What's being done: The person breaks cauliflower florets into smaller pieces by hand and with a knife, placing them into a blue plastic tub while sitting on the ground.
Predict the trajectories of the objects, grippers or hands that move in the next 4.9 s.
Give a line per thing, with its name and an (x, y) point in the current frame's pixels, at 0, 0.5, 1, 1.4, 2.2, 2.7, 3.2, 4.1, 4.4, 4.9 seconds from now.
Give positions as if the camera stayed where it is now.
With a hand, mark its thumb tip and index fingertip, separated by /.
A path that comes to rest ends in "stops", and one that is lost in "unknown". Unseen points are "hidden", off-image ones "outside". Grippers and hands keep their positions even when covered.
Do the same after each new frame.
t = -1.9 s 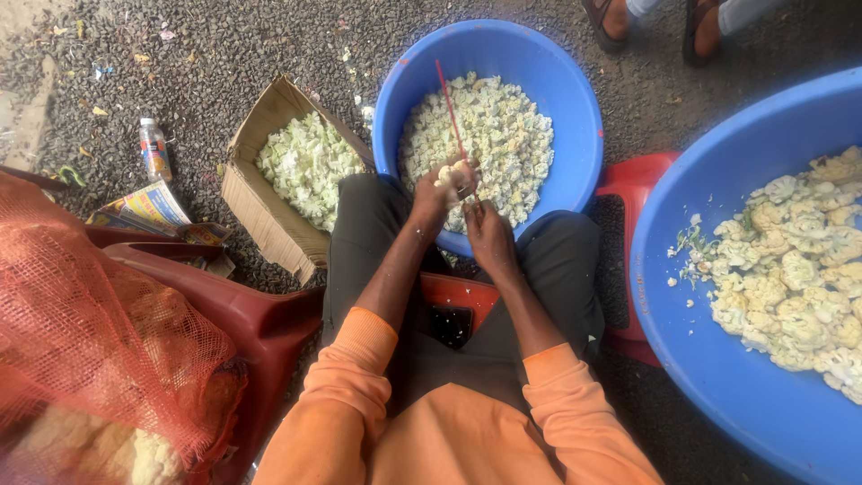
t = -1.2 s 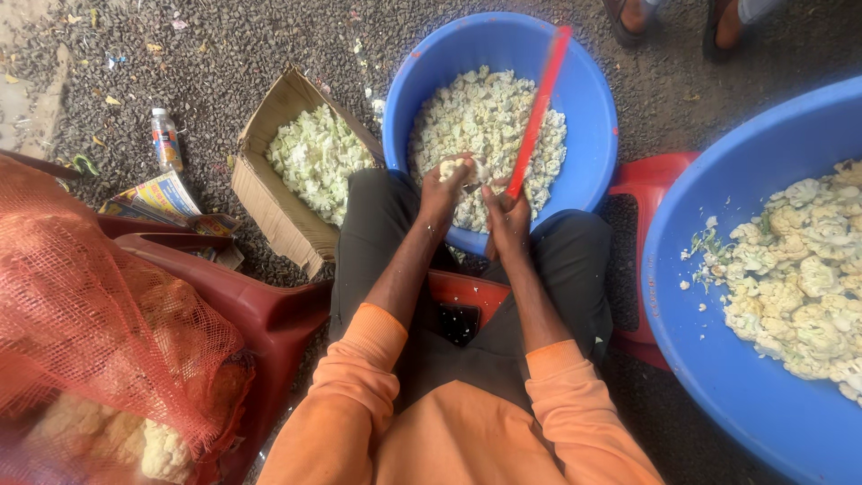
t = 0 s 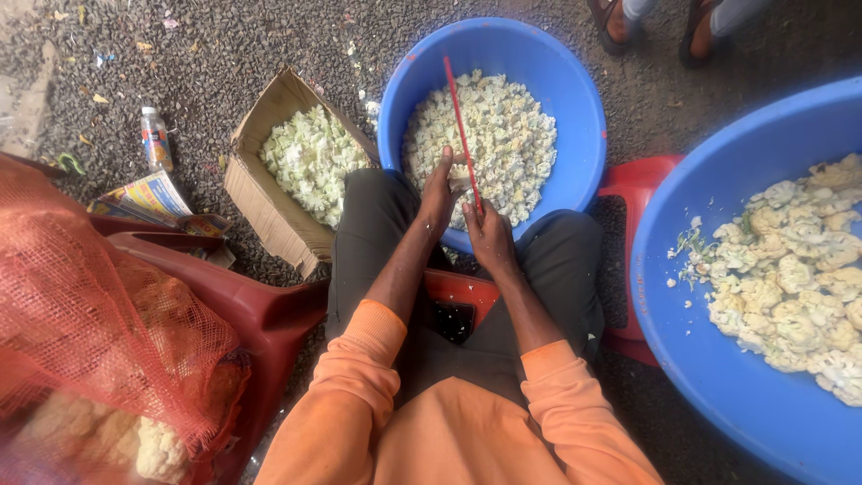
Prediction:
long red knife: (465, 145) (449, 152) (505, 138) (514, 152) (505, 138) (518, 139) (521, 151) (522, 132) (481, 126) (445, 165)
cauliflower floret: (458, 175) (454, 178) (465, 182) (478, 191) (458, 176) (428, 165) hidden hidden hidden hidden
cauliflower floret: hidden hidden hidden hidden hidden hidden hidden (738, 218) (557, 191) (436, 185)
left hand: (446, 150)/(469, 158) (467, 169)/(467, 163) (470, 171)/(482, 172) (481, 189)/(482, 175) (467, 163)/(465, 179) (452, 161)/(433, 153) (490, 179)/(487, 159) (733, 235)/(730, 213) (554, 167)/(570, 165) (407, 163)/(440, 168)
right hand: (465, 207)/(472, 215) (458, 208)/(468, 214) (470, 198)/(477, 189) (476, 205)/(479, 188) (469, 203)/(476, 198) (480, 198)/(486, 181) (495, 203)/(502, 194) (485, 196)/(520, 173) (464, 190)/(480, 169) (452, 237)/(444, 232)

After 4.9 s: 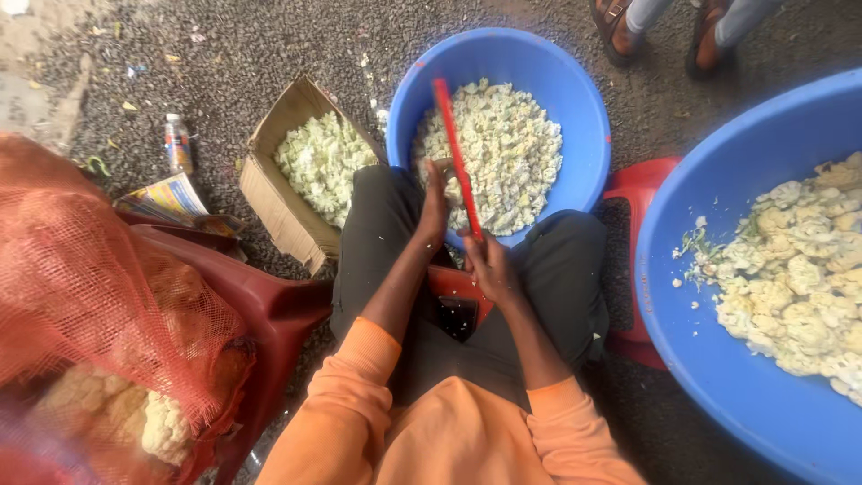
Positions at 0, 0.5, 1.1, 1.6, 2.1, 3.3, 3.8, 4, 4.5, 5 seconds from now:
long red knife: (461, 170) (452, 167) (500, 151) (464, 155) (513, 160) (481, 148) (458, 168) (451, 164) (500, 154) (439, 160)
cauliflower floret: (451, 189) (461, 186) (436, 157) (468, 180) hidden hidden hidden hidden hidden hidden
cauliflower floret: hidden hidden hidden hidden hidden (645, 191) (441, 182) (443, 183) (445, 185) (451, 195)
left hand: (423, 166)/(456, 172) (466, 181)/(467, 174) (433, 151)/(430, 144) (477, 177)/(480, 172) (471, 169)/(436, 138) (639, 196)/(646, 172) (444, 174)/(450, 170) (463, 183)/(456, 177) (441, 167)/(446, 166) (445, 167)/(456, 173)
right hand: (467, 240)/(458, 236) (447, 233)/(447, 248) (482, 218)/(475, 227) (463, 222)/(472, 234) (487, 211)/(479, 223) (464, 200)/(452, 210) (466, 226)/(471, 237) (455, 226)/(466, 234) (479, 205)/(471, 216) (449, 227)/(460, 238)

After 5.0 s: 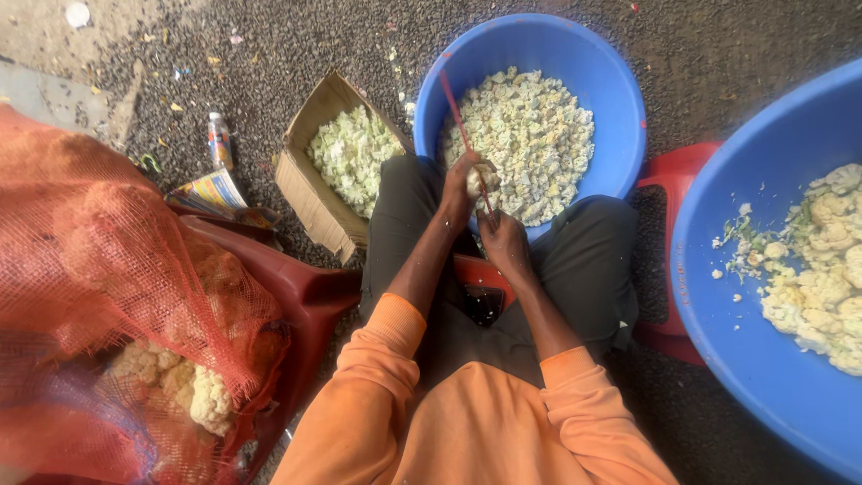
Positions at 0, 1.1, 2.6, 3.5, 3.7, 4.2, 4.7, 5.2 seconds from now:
long red knife: (467, 145) (484, 93) (522, 127) (583, 132) (574, 127) (527, 111) (477, 138) (492, 131)
cauliflower floret: (480, 181) (475, 145) (501, 163) (512, 174) (495, 166) (490, 173) (483, 170) (475, 161)
left hand: (473, 152)/(485, 158) (470, 142)/(477, 129) (489, 152)/(504, 144) (511, 175)/(527, 168) (497, 165)/(502, 146) (477, 158)/(488, 155) (493, 165)/(494, 158) (456, 140)/(485, 145)
right hand: (477, 213)/(488, 224) (471, 171)/(477, 179) (513, 180)/(499, 192) (530, 172)/(535, 171) (529, 171)/(535, 169) (503, 187)/(515, 179) (483, 200)/(491, 203) (491, 198)/(491, 207)

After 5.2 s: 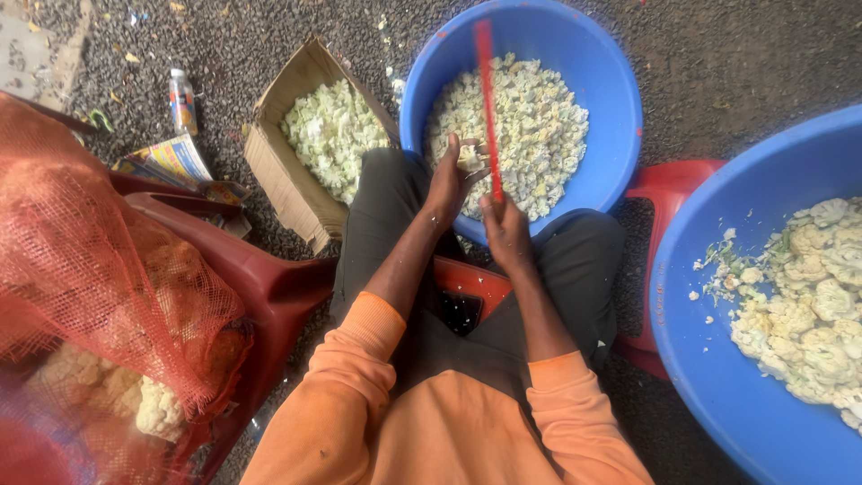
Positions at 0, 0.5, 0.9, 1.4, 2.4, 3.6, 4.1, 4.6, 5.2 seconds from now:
long red knife: (490, 129) (481, 138) (509, 135) (553, 130) (525, 112) (536, 116) (562, 127) (538, 112) (439, 153)
cauliflower floret: (470, 159) (472, 165) (483, 159) (499, 176) (469, 154) hidden hidden hidden hidden
cauliflower floret: hidden hidden hidden hidden hidden hidden hidden (721, 231) (435, 175)
left hand: (451, 135)/(481, 142) (469, 148)/(483, 146) (471, 152)/(484, 136) (500, 176)/(508, 157) (474, 152)/(476, 137) (567, 191)/(579, 154) (731, 289)/(747, 279) (711, 248)/(733, 218) (419, 156)/(434, 151)
right hand: (484, 200)/(482, 208) (474, 195)/(475, 213) (494, 188)/(481, 200) (513, 176)/(508, 183) (498, 179)/(493, 176) (499, 180)/(490, 186) (526, 175)/(511, 186) (507, 169)/(491, 173) (450, 220)/(450, 218)

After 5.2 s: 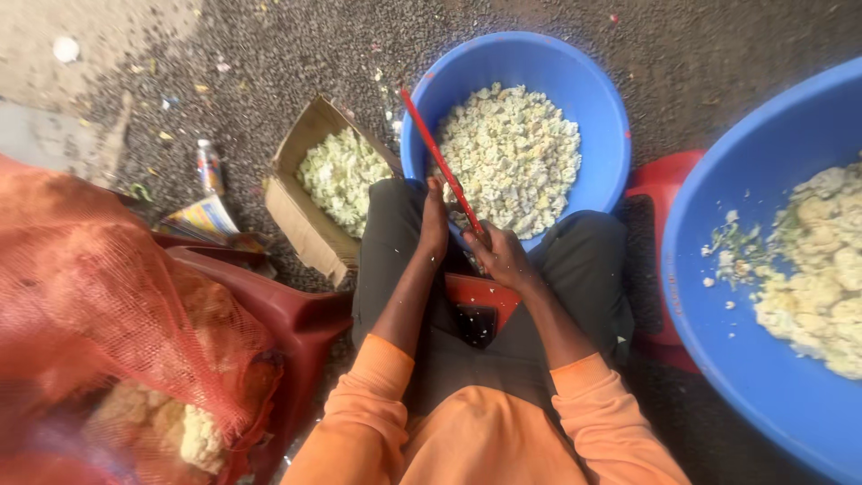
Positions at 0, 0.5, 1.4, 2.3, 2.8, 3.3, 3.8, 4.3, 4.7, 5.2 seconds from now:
long red knife: (448, 175) (456, 157) (559, 144) (599, 145) (561, 147) (475, 168) (440, 157) (467, 129) (438, 93) (472, 149)
cauliflower floret: hidden hidden hidden hidden (713, 233) (466, 204) (464, 195) (438, 186) (439, 165) (462, 177)
left hand: (431, 181)/(446, 175) (440, 167)/(461, 174) (483, 171)/(483, 155) (757, 304)/(817, 272) (715, 215)/(742, 204) (429, 172)/(460, 177) (462, 172)/(473, 169) (420, 156)/(451, 146) (446, 155)/(441, 148) (454, 165)/(460, 162)
right hand: (466, 236)/(466, 235) (463, 226)/(463, 236) (529, 200)/(519, 197) (567, 183)/(553, 182) (528, 201)/(526, 195) (494, 228)/(486, 227) (470, 229)/(476, 228) (468, 204)/(471, 211) (430, 167)/(444, 157) (484, 204)/(492, 214)

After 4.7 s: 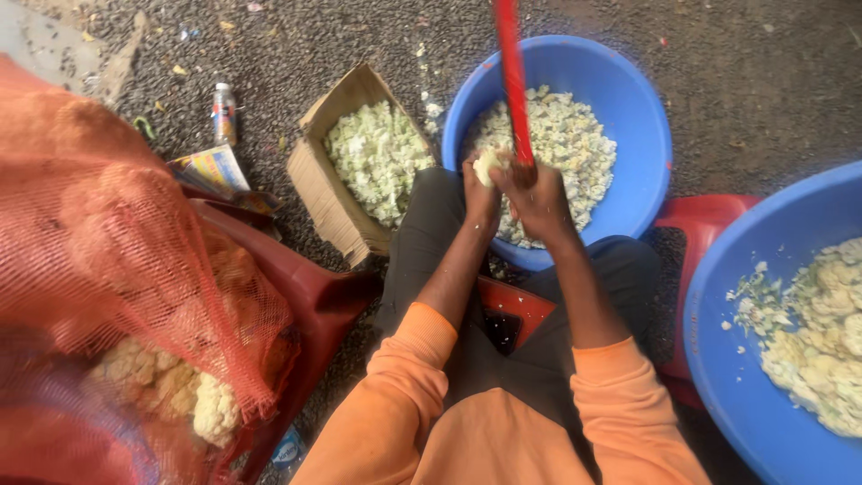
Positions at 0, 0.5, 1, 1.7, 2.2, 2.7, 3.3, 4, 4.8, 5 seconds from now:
long red knife: (516, 97) (527, 156) (545, 153) (568, 150) (526, 156) (563, 145) (521, 155) (526, 156) (549, 157) (572, 160)
cauliflower floret: (490, 166) (504, 179) (512, 185) (518, 184) (514, 185) (517, 182) (514, 184) (515, 183) hidden hidden
left hand: (494, 155)/(486, 147) (499, 166)/(503, 164) (527, 180)/(528, 184) (516, 178)/(526, 172) (529, 179)/(528, 186) (516, 182)/(520, 171) (528, 178)/(530, 172) (509, 171)/(526, 160) (536, 187)/(538, 172) (559, 195)/(547, 155)
right hand: (497, 169)/(504, 160) (532, 212)/(533, 221) (529, 227)/(534, 227) (546, 211)/(547, 211) (519, 214)/(519, 227) (542, 209)/(541, 214) (513, 215)/(515, 229) (518, 219)/(520, 231) (530, 212)/(521, 229) (543, 206)/(533, 226)

